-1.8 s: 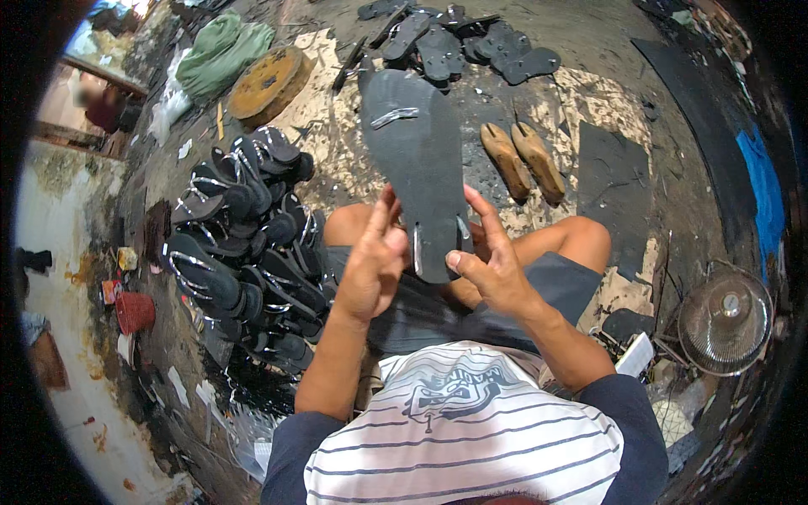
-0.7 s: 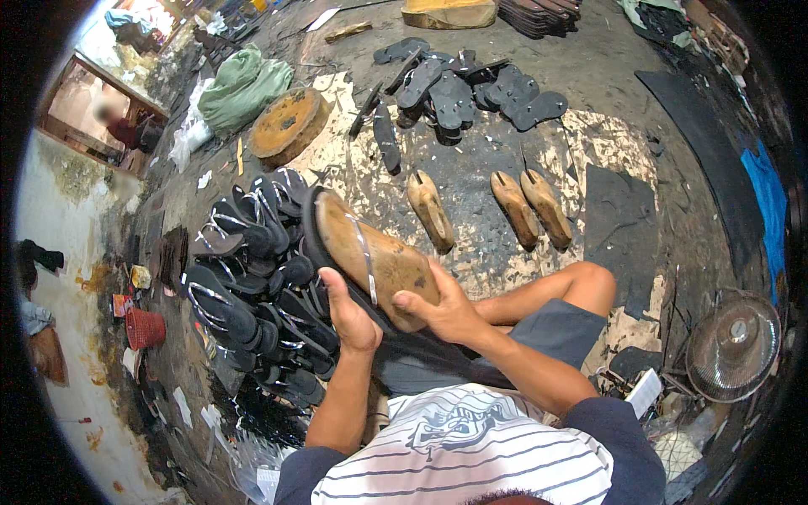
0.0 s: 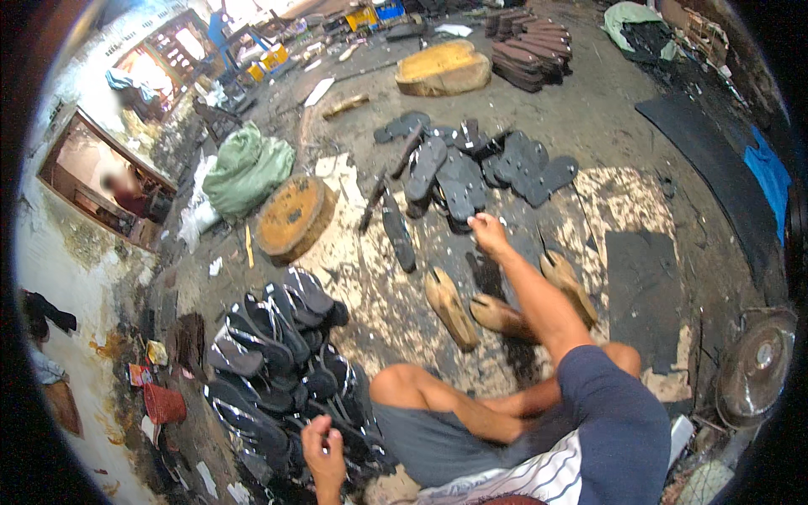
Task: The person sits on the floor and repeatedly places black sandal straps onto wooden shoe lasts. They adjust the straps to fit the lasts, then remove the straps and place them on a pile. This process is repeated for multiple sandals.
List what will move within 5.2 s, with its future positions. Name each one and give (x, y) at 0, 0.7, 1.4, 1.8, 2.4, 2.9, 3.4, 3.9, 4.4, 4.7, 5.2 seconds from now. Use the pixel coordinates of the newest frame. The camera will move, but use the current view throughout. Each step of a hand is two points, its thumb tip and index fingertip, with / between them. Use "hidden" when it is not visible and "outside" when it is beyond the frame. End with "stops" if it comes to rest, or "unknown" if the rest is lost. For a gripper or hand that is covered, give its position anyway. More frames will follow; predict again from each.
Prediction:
black flip-flop with silver straps: (461, 184) (440, 357) (467, 482) (473, 475) (427, 404) (379, 350) (371, 419) (393, 432) (459, 492) (455, 498) (465, 467)
wooden shoe last: (569, 285) (569, 285) (569, 285) (569, 285) (556, 278) (476, 397) (427, 426) (403, 423) (449, 466) (449, 463) (476, 456)
left hand: (333, 436)/(325, 423) (402, 356)/(390, 330) (462, 435)/(457, 425) (456, 436)/(425, 401) (430, 410)/(403, 374) (378, 370)/(368, 347) (279, 390)/(301, 333) (448, 444)/(358, 384) (451, 480)/(426, 434) (432, 492)/(415, 449) (504, 492)/(454, 443)
right hand: (467, 222)/(474, 221) (492, 376)/(485, 371) (465, 431)/(454, 409) (468, 433)/(467, 415) (565, 295)/(572, 278) (520, 425)/(516, 380) (461, 464)/(475, 418) (441, 459)/(452, 426) (509, 422)/(491, 404) (517, 448)/(509, 462) (506, 377)/(473, 384)

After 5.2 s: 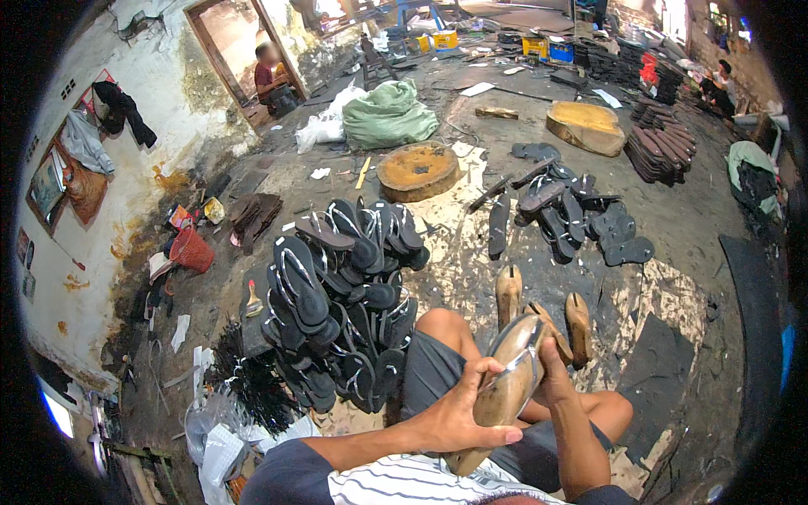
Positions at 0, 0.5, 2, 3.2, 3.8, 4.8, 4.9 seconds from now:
black flip-flop with silver straps: (508, 372) (466, 384) (509, 299) (418, 299) hidden hidden hidden
wooden shoe last: (501, 389) (482, 403) hidden (456, 318) (625, 338) (627, 353) (627, 353)
black flip-flop with silver straps: (499, 222) (499, 222) (499, 222) (499, 222) (499, 222) (536, 315) (530, 342)
left hand: (505, 432)/(493, 366) (442, 398)/(478, 411) (487, 351)/(495, 318) (394, 311)/(430, 295) (452, 255)/(451, 238) (515, 349)/(538, 339) (511, 375)/(532, 363)
right hand: (549, 343)/(515, 346) (536, 346)/(507, 339) (504, 372)/(529, 327) (459, 364)/(481, 324) (620, 349)/(631, 345) (568, 311)/(551, 321) (567, 321)/(556, 329)

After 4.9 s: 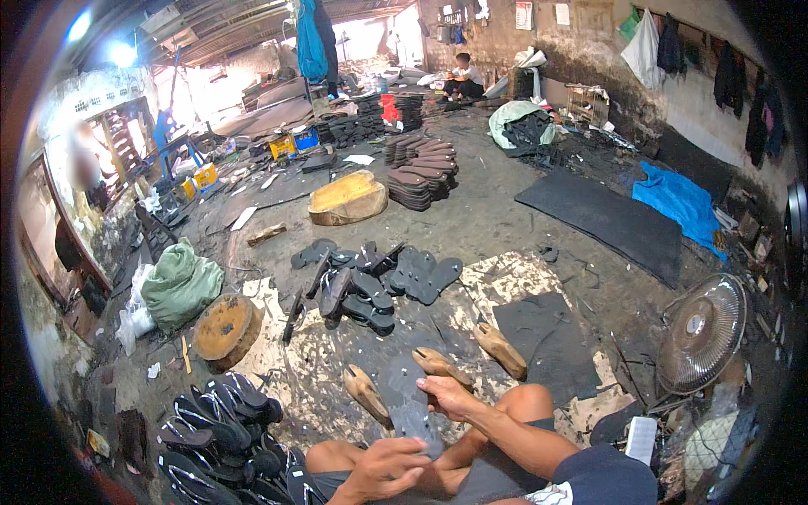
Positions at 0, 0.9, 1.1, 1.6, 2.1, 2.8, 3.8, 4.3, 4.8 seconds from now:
black flip-flop with silver straps: (412, 410) (420, 479) (406, 458) (349, 427) (313, 388) (306, 438) (406, 475) (411, 471) (384, 473)
wooden shoe last: (443, 366) (443, 366) (443, 366) (434, 367) (383, 436) (337, 442) (387, 494) (394, 482) (408, 484)
left hand: (406, 457)/(410, 439) (401, 461)/(385, 443) (414, 461)/(372, 430) (361, 441)/(340, 421) (322, 422)/(305, 406) (243, 406)/(259, 375) outside/(351, 480) (403, 501)/(365, 468) (387, 503)/(378, 483)
right hand: (420, 379)/(417, 391) (414, 458)/(413, 446) (409, 438)/(410, 428) (449, 385)/(455, 364) (417, 454)/(410, 427) (383, 478)/(389, 442) (429, 482)/(436, 502) (415, 437)/(406, 457) (402, 425)/(384, 444)

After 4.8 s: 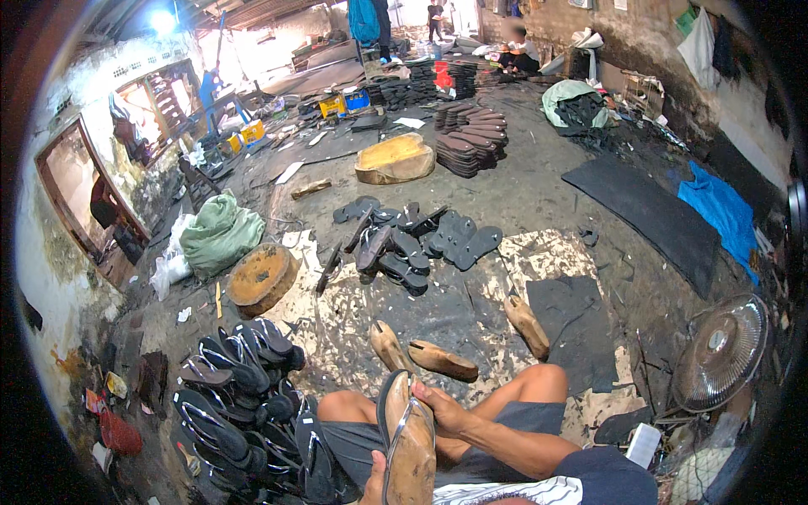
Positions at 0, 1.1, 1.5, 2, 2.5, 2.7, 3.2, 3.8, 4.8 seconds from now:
black flip-flop with silver straps: (390, 429) (411, 410) (397, 371) (392, 354) (380, 345) (338, 352) (269, 456) hidden hidden
wooden shoe last: (410, 444) (380, 426) (381, 414) (379, 389) (377, 367) (376, 359) (376, 408) (478, 338) (500, 348)
left hand: (386, 460)/(382, 439) (383, 448)/(332, 381) (362, 398)/(359, 350) (406, 408)/(377, 371) (390, 394)/(364, 356) (318, 392)/(316, 349) (239, 452)/(238, 446) (352, 353)/(349, 343) (360, 348)/(352, 332)
right hand: (417, 383)/(396, 400) (419, 386)/(386, 399) (435, 418)/(395, 402) (415, 398)/(412, 369) (409, 384)/(409, 357) (389, 404)/(403, 359) (402, 419)/(399, 397) (485, 329)/(491, 320) (427, 249)/(416, 238)

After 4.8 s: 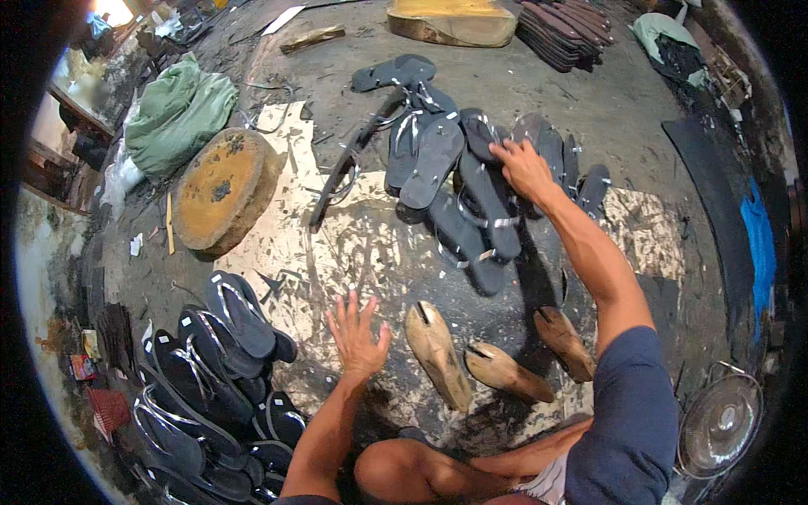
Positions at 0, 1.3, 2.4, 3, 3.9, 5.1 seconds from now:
black flip-flop with silver straps: (393, 73) (393, 73) (444, 69) (528, 148) hidden hidden
black flip-flop with silver straps: (485, 135) (533, 246) (533, 246) (533, 246) hidden hidden
left hand: (385, 327)/(374, 299) (413, 259)/(392, 243) (421, 267)/(405, 252) (423, 262)/(407, 249) (421, 264)/(409, 250) (426, 286)/(422, 274)
right hand: (511, 171)/(497, 148) (481, 78)/(474, 59) (484, 79)/(497, 83) (596, 150)/(590, 151) (526, 266)/(512, 251) (618, 259)/(630, 245)

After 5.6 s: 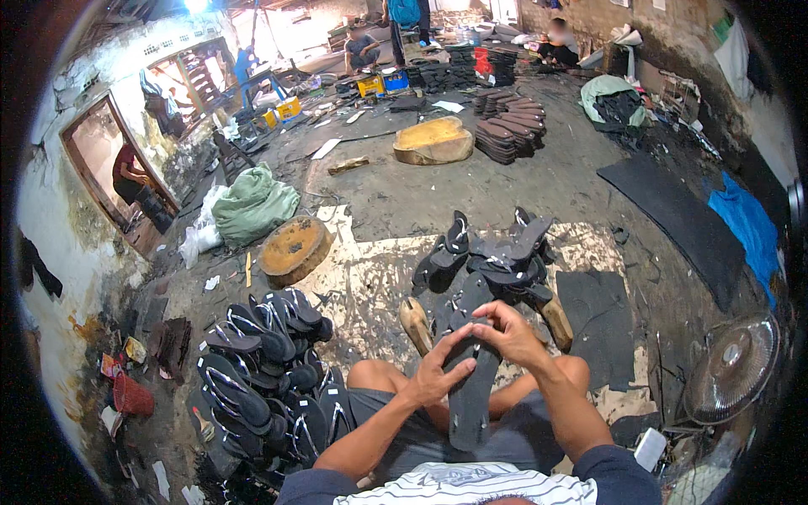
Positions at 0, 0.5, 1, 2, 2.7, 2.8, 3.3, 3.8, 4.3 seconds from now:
wooden shoe last: (518, 329) (518, 329) (518, 329) (485, 332) (409, 362) (413, 371) (420, 392) (419, 437) (453, 417)
black flip-flop with silver straps: (472, 383) (463, 422) (460, 414) (396, 332) (370, 341) (372, 356) (431, 377) (449, 419) (443, 396)
left hand: (472, 363)/(468, 327) (461, 416)/(463, 399) (464, 394)/(435, 361) (382, 346)/(378, 326) (316, 301)/(345, 272) (328, 311)/(355, 286) (444, 413)/(397, 379) (403, 447)/(389, 414) (470, 473)/(432, 403)
right hand: (475, 327)/(473, 316) (468, 401)/(463, 387) (472, 390)/(468, 375) (504, 363)/(497, 346) (437, 417)/(456, 374) (436, 424)/(459, 384) (435, 403)/(436, 368) (471, 439)/(479, 462) (483, 372)/(450, 392)

